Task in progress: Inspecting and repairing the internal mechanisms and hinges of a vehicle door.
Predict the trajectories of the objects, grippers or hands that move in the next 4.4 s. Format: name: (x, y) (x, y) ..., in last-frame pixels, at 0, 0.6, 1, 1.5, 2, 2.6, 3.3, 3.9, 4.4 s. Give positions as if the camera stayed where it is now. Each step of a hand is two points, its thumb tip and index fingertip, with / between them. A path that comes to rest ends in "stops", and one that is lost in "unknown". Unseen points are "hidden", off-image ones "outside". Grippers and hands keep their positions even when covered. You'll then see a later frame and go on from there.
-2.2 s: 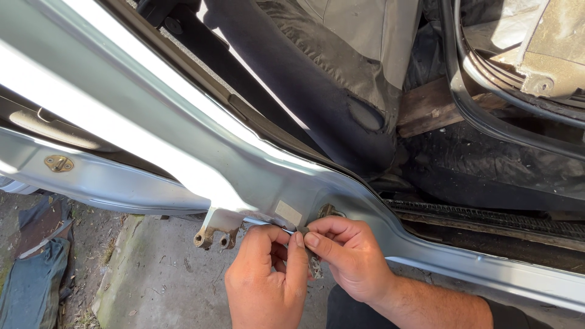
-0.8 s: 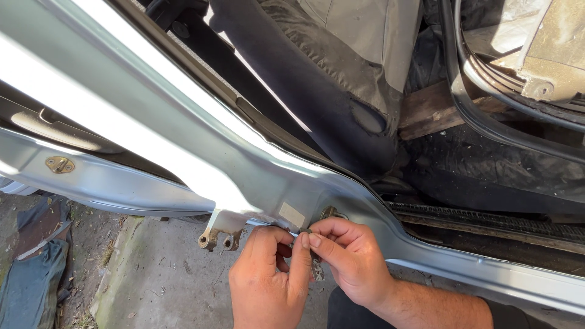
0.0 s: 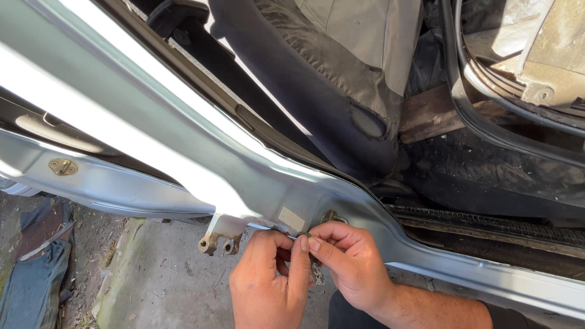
small metal scraper blade: (313, 260) (312, 262) (314, 261) (312, 262) (337, 250) (326, 274) (317, 238) (313, 258) (314, 258)
left hand: (305, 245)/(297, 254) (303, 243)/(296, 255) (305, 245)/(298, 256) (303, 244)/(296, 256) (307, 231)/(291, 257) (313, 279)/(315, 282) (296, 243)/(294, 241) (303, 246)/(301, 257) (305, 246)/(301, 258)
right hand: (312, 246)/(306, 250) (310, 246)/(305, 250) (312, 246)/(307, 250) (310, 246)/(306, 251) (342, 234)/(331, 235) (326, 284)/(327, 286) (324, 250)/(321, 250) (312, 243)/(307, 246) (312, 243)/(307, 247)

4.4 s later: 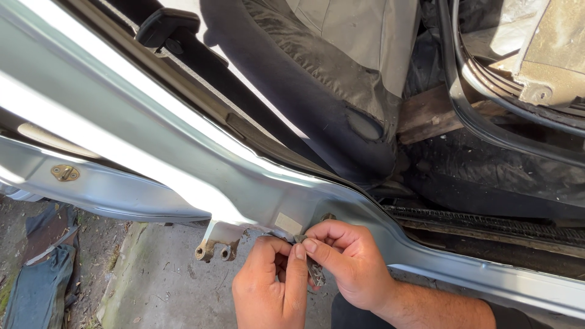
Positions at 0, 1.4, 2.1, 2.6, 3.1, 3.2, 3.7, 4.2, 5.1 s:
small metal scraper blade: (311, 262) (313, 277) (308, 260) (308, 260) (308, 260) (309, 259) (310, 256) (330, 258) (300, 249)
left hand: (302, 250)/(298, 262) (305, 270)/(308, 268) (296, 248)/(296, 257) (296, 247)/(296, 256) (295, 247)/(295, 256) (296, 248)/(295, 256) (290, 253)/(293, 256) (287, 253)/(288, 250) (280, 280)/(280, 262)
right hand: (308, 247)/(303, 252) (313, 269)/(313, 273) (308, 244)/(302, 250) (307, 245)/(303, 249) (306, 245)/(303, 249) (306, 245)/(303, 249) (311, 242)/(308, 246) (331, 251)/(328, 254) (302, 259)/(305, 260)

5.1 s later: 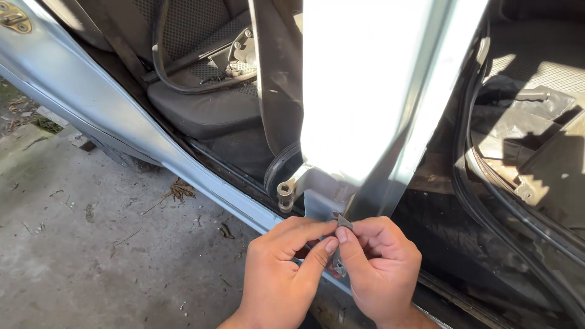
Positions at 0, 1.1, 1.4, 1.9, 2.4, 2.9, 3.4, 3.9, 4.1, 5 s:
small metal scraper blade: (344, 227) (348, 219) (348, 217) (345, 218) (351, 231) (358, 244) (343, 218) hidden hidden (344, 233)
left hand: (332, 247)/(338, 230) (340, 253)/(342, 229) (341, 255)/(343, 227) (337, 243)/(336, 241) (337, 237)/(340, 238) (344, 223)/(330, 244) (336, 240)/(343, 238) (329, 230)/(335, 235) (327, 241)/(333, 245) (322, 233)/(327, 238)
right hand: (342, 237)/(345, 239) (349, 231)/(352, 238) (349, 228)/(350, 231) (350, 228)/(350, 234) (344, 226)/(344, 232) (367, 256)/(370, 263) (345, 232)/(345, 240) (335, 227)/(338, 237) (338, 234)/(343, 246) (343, 250)/(348, 260)

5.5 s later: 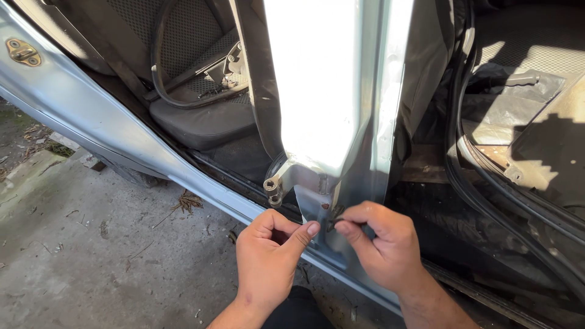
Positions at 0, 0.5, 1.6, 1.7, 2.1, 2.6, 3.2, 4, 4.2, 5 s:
small metal scraper blade: (337, 220) (333, 202) (333, 202) (333, 203) (330, 218) (351, 252) (329, 217) (322, 215) (328, 218) (328, 216)
left hand: (314, 228)/(299, 243) (316, 230)/(305, 236) (309, 228)/(299, 235) (308, 227)/(299, 234) (248, 219)/(256, 228) (329, 209)/(312, 224) (324, 229)/(328, 227) (316, 226)/(321, 229) (320, 228)/(325, 230) (322, 227)/(327, 230)
right hand: (339, 229)/(340, 228) (333, 205)/(340, 207) (332, 205)/(339, 206) (333, 205)/(339, 205) (328, 219)/(334, 219) (352, 253)/(347, 255) (331, 224)/(337, 226) (325, 220)/(327, 225) (328, 222)/(330, 227) (329, 222)/(334, 226)

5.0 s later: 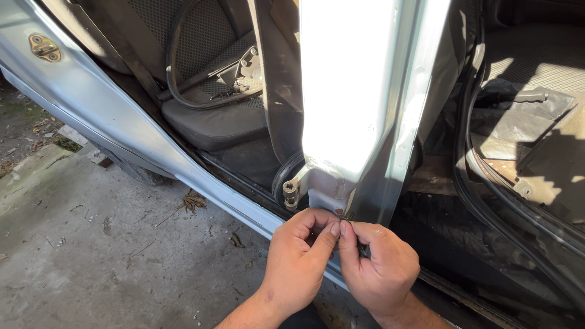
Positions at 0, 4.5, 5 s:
left hand: (337, 230)/(342, 233) (192, 308)/(195, 278) unknown

